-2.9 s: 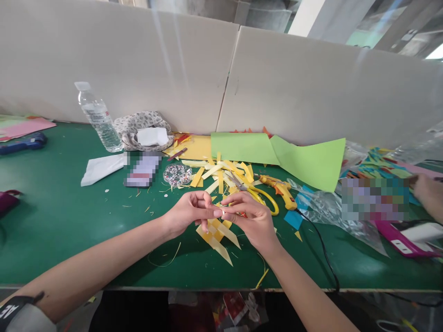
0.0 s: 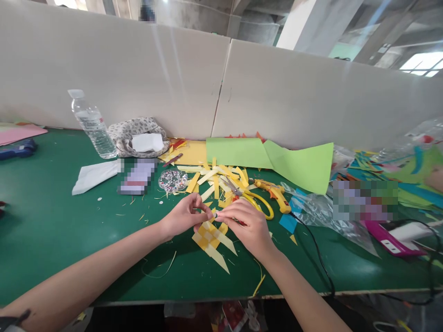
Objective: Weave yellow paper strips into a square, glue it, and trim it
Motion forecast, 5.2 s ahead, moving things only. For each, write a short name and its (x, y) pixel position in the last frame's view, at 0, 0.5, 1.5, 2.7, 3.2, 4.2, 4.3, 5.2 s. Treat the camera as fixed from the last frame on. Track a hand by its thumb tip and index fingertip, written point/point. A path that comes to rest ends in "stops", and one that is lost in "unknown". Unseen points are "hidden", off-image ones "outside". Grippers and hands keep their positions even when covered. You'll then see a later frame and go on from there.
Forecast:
woven yellow checkered paper fish: (210, 238) (210, 238) (208, 234) (210, 223) (208, 213) (208, 198) stops
small googly eye: (215, 215) (216, 212) (216, 212) (229, 202) (217, 206) hidden hidden (205, 215)
left hand: (214, 215)/(198, 206) (203, 199)/(197, 190) (215, 239)/(210, 215) (216, 221)/(208, 210) (212, 202)/(203, 183) (203, 206)/(206, 209) (203, 206)/(204, 211) (206, 209)/(209, 209)
right hand: (220, 215)/(216, 217) (218, 215)/(214, 214) (218, 214)/(214, 214) (231, 201)/(229, 199) (221, 208)/(218, 206) (232, 209)/(227, 200) (225, 215)/(217, 209) (211, 216)/(204, 215)

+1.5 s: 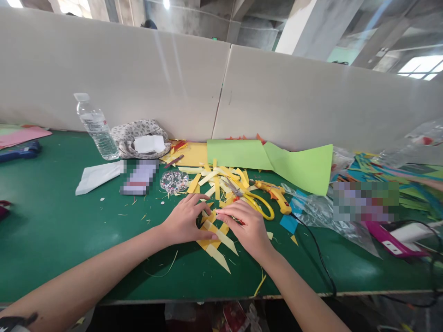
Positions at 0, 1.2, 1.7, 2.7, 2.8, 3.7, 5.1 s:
woven yellow checkered paper fish: (210, 234) (211, 223) (210, 213) (209, 198) stops
small googly eye: (217, 212) (230, 202) (219, 206) hidden hidden (206, 215) (206, 217)
left hand: (217, 239)/(211, 215) (217, 222)/(209, 211) (213, 203)/(204, 184) (205, 207)/(207, 210) (205, 206)/(205, 212) (208, 209)/(210, 209) (206, 212)/(210, 207)
right hand: (219, 214)/(215, 214) (232, 201)/(230, 199) (223, 208)/(220, 206) (233, 209)/(228, 200) (227, 215)/(219, 208) (213, 216)/(206, 215) (210, 218)/(206, 216)

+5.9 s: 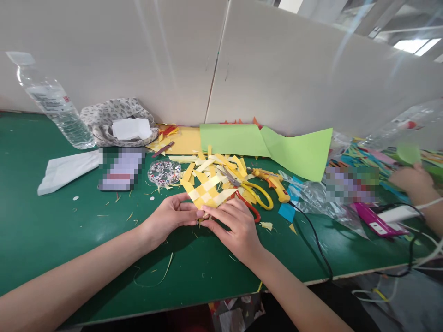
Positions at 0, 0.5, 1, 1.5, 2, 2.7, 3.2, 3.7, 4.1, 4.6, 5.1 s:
woven yellow checkered paper fish: (207, 195) (208, 197) (207, 197) (207, 199) (209, 195) (216, 258) (172, 146) (177, 143) stops
left hand: (207, 212)/(206, 199) (204, 210)/(199, 197) (205, 210)/(193, 197) (203, 211)/(181, 200) (202, 203)/(189, 197) (199, 255)/(210, 250) (183, 173)/(184, 173) (220, 177)/(212, 172) (218, 178)/(208, 175) (209, 166)/(206, 170) (216, 213)/(228, 216)
right hand: (206, 221)/(202, 206) (224, 203)/(232, 184) (224, 202)/(231, 187) (222, 202)/(229, 190) (224, 200)/(232, 189) (279, 185)/(259, 183) (269, 183)/(260, 183) (243, 196)/(243, 191) (238, 193)/(239, 190) (245, 195)/(249, 177) (223, 213)/(220, 198)

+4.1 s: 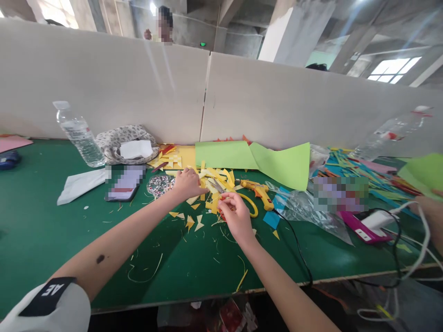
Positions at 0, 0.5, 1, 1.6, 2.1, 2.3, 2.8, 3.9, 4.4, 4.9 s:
folded bright yellow paper strip: hidden hidden (212, 223) (207, 195) (205, 201) (196, 213) (207, 209) (153, 157) (166, 161) (176, 168)
folded pale yellow paper strip: hidden hidden (172, 193) (172, 193) (172, 193) (172, 193) (172, 193) hidden (172, 192) (200, 185)
left hand: (207, 189)/(199, 186) (194, 177)/(192, 181) (196, 215)/(209, 218) (199, 218)/(204, 213) (195, 217)/(203, 220) (187, 227)/(201, 238) (202, 222)/(201, 219) (155, 170)/(156, 174) (166, 177)/(159, 175) (174, 183)/(171, 178)
right hand: (219, 200)/(221, 198) (225, 201)/(229, 186) (206, 217)/(204, 204) (205, 204)/(206, 206) (207, 207)/(209, 208) (203, 211)/(204, 212) (201, 214)/(203, 213) (167, 194)/(168, 196) (169, 196)/(176, 196) (210, 190)/(214, 189)

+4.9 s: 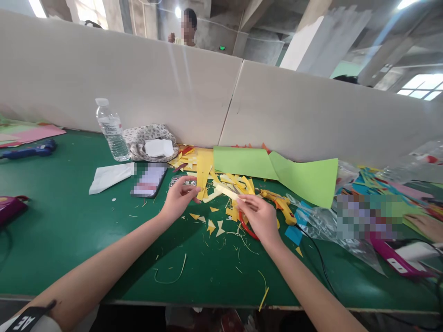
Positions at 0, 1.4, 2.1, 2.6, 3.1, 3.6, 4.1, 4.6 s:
folded bright yellow paper strip: (204, 172) (206, 184) (208, 185) (208, 184) (206, 189) (216, 195) (225, 200) (235, 206)
folded pale yellow paper strip: (226, 192) (227, 202) (226, 196) (218, 200) (218, 203) (219, 211) (224, 225) (225, 226)
left hand: (202, 187)/(197, 181) (212, 200)/(205, 200) (209, 195)/(198, 193) (211, 199)/(193, 198) (215, 209)/(196, 202) (217, 218)/(197, 206) (220, 230)/(202, 214) (217, 215)/(200, 208)
right hand: (237, 199)/(238, 197) (242, 208)/(242, 207) (234, 202)/(236, 202) (232, 203)/(232, 205) (231, 204)/(233, 205) (227, 209)/(232, 209) (221, 214)/(231, 208) (227, 210)/(244, 193)

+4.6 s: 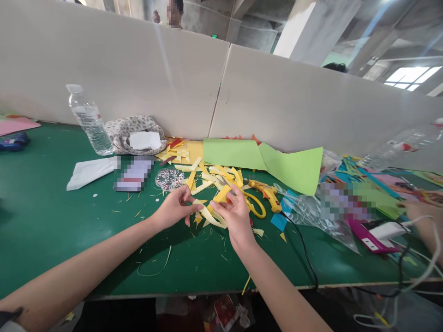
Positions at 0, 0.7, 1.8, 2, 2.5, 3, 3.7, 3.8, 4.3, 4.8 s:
folded bright yellow paper strip: (221, 196) (220, 197) (220, 197) (219, 199) (227, 197) (225, 203) (181, 156) (181, 157) (204, 181) (210, 188)
folded pale yellow paper strip: (210, 216) (205, 206) (198, 191) (195, 195) (197, 194) (198, 192) (162, 171) (163, 172) (184, 181) (186, 185)
folded bright yellow paper strip: (190, 180) (190, 180) (190, 180) (190, 180) (190, 180) (190, 180) (190, 180) (188, 181) (211, 186) (231, 185)
left hand: (202, 206)/(185, 199) (196, 194)/(182, 192) (207, 205)/(208, 200) (205, 203)/(203, 206) (205, 205)/(205, 206) (206, 204)/(202, 202) (180, 175)/(177, 176) (180, 176)/(177, 177) (196, 193)/(195, 186) (199, 202)/(200, 193)
right hand: (213, 200)/(232, 183) (215, 199)/(220, 187) (214, 198)/(223, 189) (210, 200)/(219, 190) (212, 198)/(223, 187) (208, 204)/(217, 189) (200, 191)/(199, 187) (189, 189)/(191, 180) (218, 188)/(218, 182) (236, 188)/(241, 185)

